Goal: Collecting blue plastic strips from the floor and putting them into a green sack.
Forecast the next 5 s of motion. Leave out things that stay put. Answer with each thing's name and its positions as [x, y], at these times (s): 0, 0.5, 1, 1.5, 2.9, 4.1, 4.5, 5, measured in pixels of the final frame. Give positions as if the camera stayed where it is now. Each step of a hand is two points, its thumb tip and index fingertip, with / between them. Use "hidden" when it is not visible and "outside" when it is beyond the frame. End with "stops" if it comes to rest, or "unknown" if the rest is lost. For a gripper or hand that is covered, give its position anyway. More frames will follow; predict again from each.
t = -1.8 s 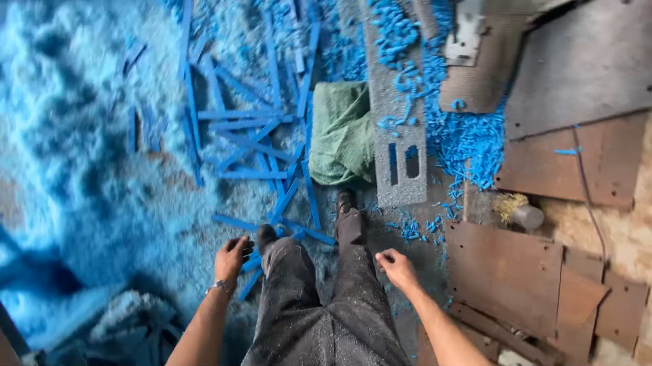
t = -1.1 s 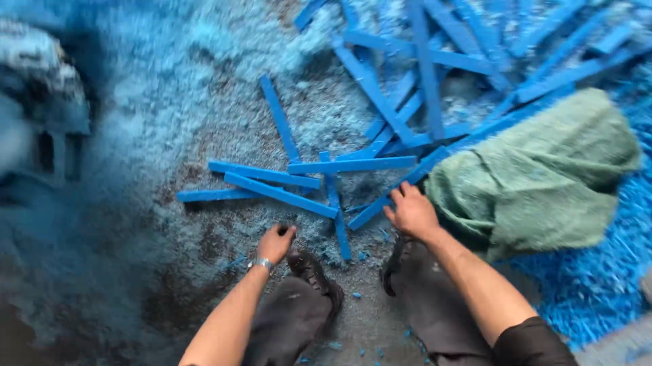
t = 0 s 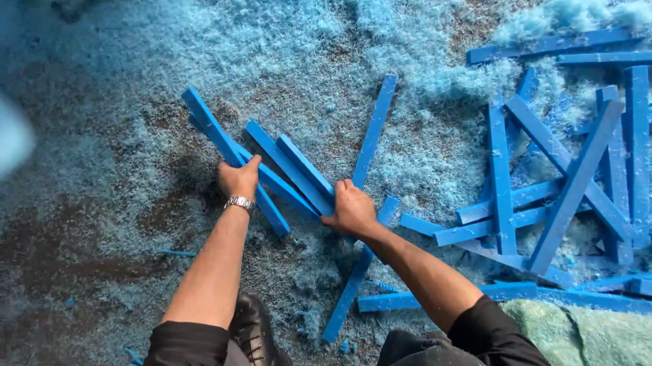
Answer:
green woven sack: [581, 336] [581, 336] [581, 336] [581, 336] [581, 336] outside outside outside
bundle of blue plastic strips: [236, 163] [304, 150] [307, 180] [321, 174] [496, 225] outside outside outside
left hand: [257, 161]/[234, 166] [308, 147]/[289, 145] [297, 148]/[302, 154] [320, 149]/[330, 149] [500, 284]/[505, 261] outside outside outside
right hand: [323, 220]/[339, 193] [327, 242]/[335, 212] [348, 239]/[355, 217] [354, 239]/[366, 211] [430, 286]/[450, 262] outside outside outside

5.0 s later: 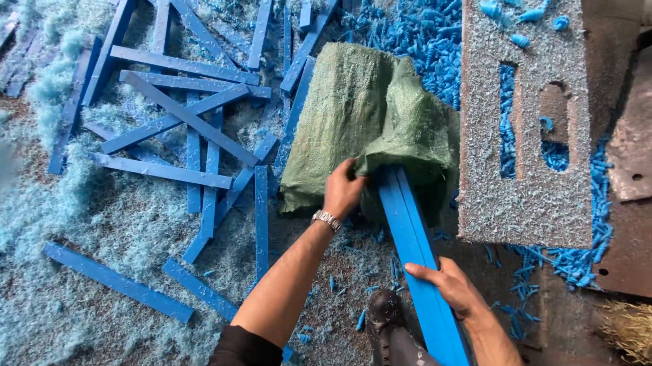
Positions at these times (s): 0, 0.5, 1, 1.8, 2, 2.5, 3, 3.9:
green woven sack: [367, 127] [365, 123] [339, 128] [337, 125] [348, 131] [335, 129] [343, 129] [285, 139]
bundle of blue plastic strips: [423, 264] [430, 260] [434, 269] [392, 266] [409, 217] [406, 254] [393, 257] hidden
left hand: [366, 173]/[358, 159] [302, 98]/[314, 92] [276, 100]/[278, 99] [308, 149]/[310, 137] [300, 144]/[304, 126] [320, 162]/[323, 151] [323, 168]/[324, 160] [240, 190]/[254, 161]
right hand: [410, 267]/[412, 277] [429, 275]/[424, 275] [445, 318]/[434, 304] [376, 246]/[367, 259] [407, 213]/[401, 218] [399, 226]/[383, 238] [385, 211]/[361, 224] [349, 138]/[347, 123]

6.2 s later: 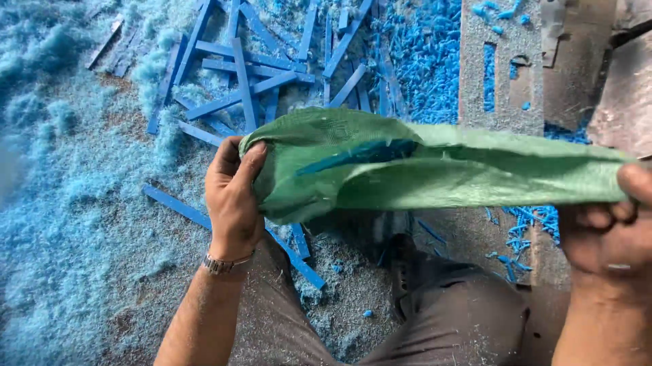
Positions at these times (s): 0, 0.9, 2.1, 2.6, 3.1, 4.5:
green woven sack: [397, 168] [423, 257] [376, 285] stops
bundle of blue plastic strips: hidden hidden [245, 260] [221, 253] [189, 243] [157, 262]
left hand: [259, 148]/[262, 144] [355, 280]/[347, 276] [259, 270]/[242, 277] [218, 249]/[220, 248] [225, 227]/[204, 217] [194, 251]/[182, 247]
right hand: [633, 198]/[641, 245] [585, 278]/[581, 292] [273, 219]/[283, 212] [241, 239]/[250, 231] [336, 138]/[349, 132] [368, 118]/[364, 123]

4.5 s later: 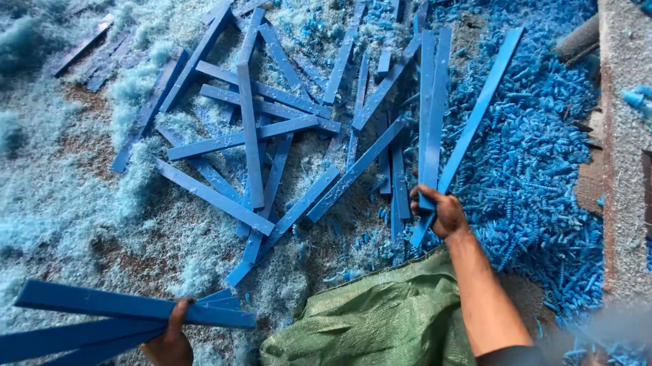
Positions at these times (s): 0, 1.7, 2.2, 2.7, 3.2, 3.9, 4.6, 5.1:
bundle of blue plastic strips: [132, 320] hidden hidden [139, 291] [128, 294] [135, 298] [138, 292] [134, 291]
blue plastic strip: [357, 170] [356, 180] [311, 246] stops
blue plastic strip: hidden hidden [414, 82] [377, 175] [374, 210] [372, 227] stops
blue plastic strip: hidden hidden hidden hidden [382, 162] [383, 166] [373, 187] [27, 94]
right hand: [422, 186]/[415, 189] [376, 135]/[393, 122] [401, 121]/[415, 115] [359, 216]/[374, 213] [372, 199]/[392, 200] [372, 179]/[390, 179] [333, 241]/[349, 238] [280, 156]/[298, 145]

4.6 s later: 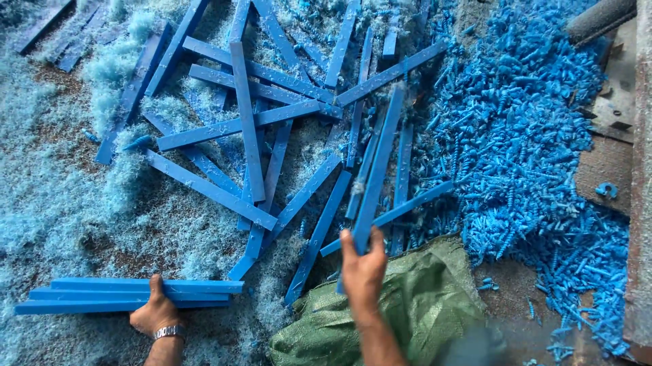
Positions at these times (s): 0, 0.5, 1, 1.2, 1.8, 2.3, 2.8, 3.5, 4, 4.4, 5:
bundle of blue plastic strips: [130, 295] [126, 294] [128, 298] [126, 299] [125, 299] [128, 296] [167, 340] [182, 354] [180, 359] [188, 348] [181, 361]
blue plastic strip: [377, 173] outside outside outside outside hidden hidden hidden hidden hidden hidden
blue plastic strip: hidden hidden hidden hidden hidden hidden hidden hidden [330, 263] [246, 190] outside
blue plastic strip: hidden [349, 98] [340, 118] [338, 107] [342, 128] [273, 213] [213, 287] hidden hidden hidden hidden
blue plastic strip: [211, 189] [211, 189] [211, 189] [211, 189] [211, 189] [211, 189] [211, 189] [211, 189] [211, 189] [211, 189] [188, 192]
left hand: [157, 273]/[156, 295] [153, 272]/[152, 294] [153, 274]/[153, 295] [152, 276]/[154, 295] [152, 276]/[151, 295] [151, 277]/[152, 289] [180, 340]/[186, 306] [180, 365]/[199, 322] outside/[200, 328] [187, 355]/[202, 317] outside/[206, 332]
right hand: [342, 232]/[357, 227] [278, 143]/[296, 131] [337, 148]/[343, 153] [322, 145]/[344, 141] [328, 161]/[342, 161] [300, 255]/[303, 224] [273, 324]/[274, 287] [279, 222]/[294, 204] [397, 270]/[387, 268] [333, 224]/[325, 213] [249, 190]/[212, 173]

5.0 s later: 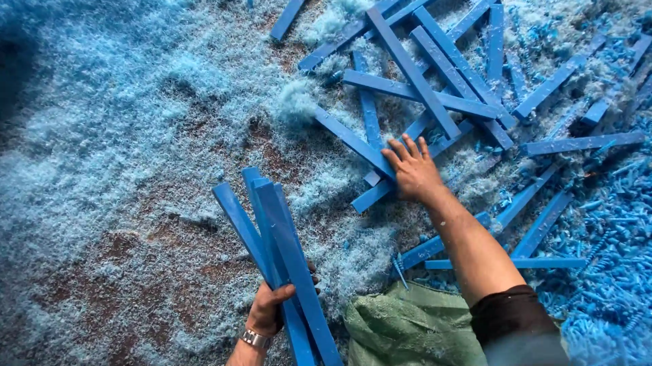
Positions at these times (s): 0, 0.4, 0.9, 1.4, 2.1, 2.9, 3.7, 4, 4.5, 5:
bundle of blue plastic strips: [282, 269] [282, 262] [254, 213] [321, 234] [313, 250] [312, 266] [325, 300] [314, 261] [333, 260] [375, 298]
blue plastic strip: [362, 147] [356, 167] [450, 95] hidden hidden hidden hidden hidden hidden hidden
left hand: [293, 285]/[305, 262] [297, 287]/[306, 259] [304, 268]/[291, 225] [314, 292]/[305, 235] [319, 301]/[302, 235] [322, 318]/[297, 251] [337, 280]/[333, 243] [317, 330]/[318, 228] [339, 318]/[321, 249] [427, 274]/[396, 225]
right hand: [396, 179]/[383, 146] [400, 224]/[397, 184] [366, 239]/[381, 198] [323, 264]/[328, 234] [306, 291]/[309, 241] [292, 298]/[302, 256] [327, 316]/[318, 273] [304, 318]/[315, 239] [318, 295]/[315, 251] [402, 280]/[367, 265]

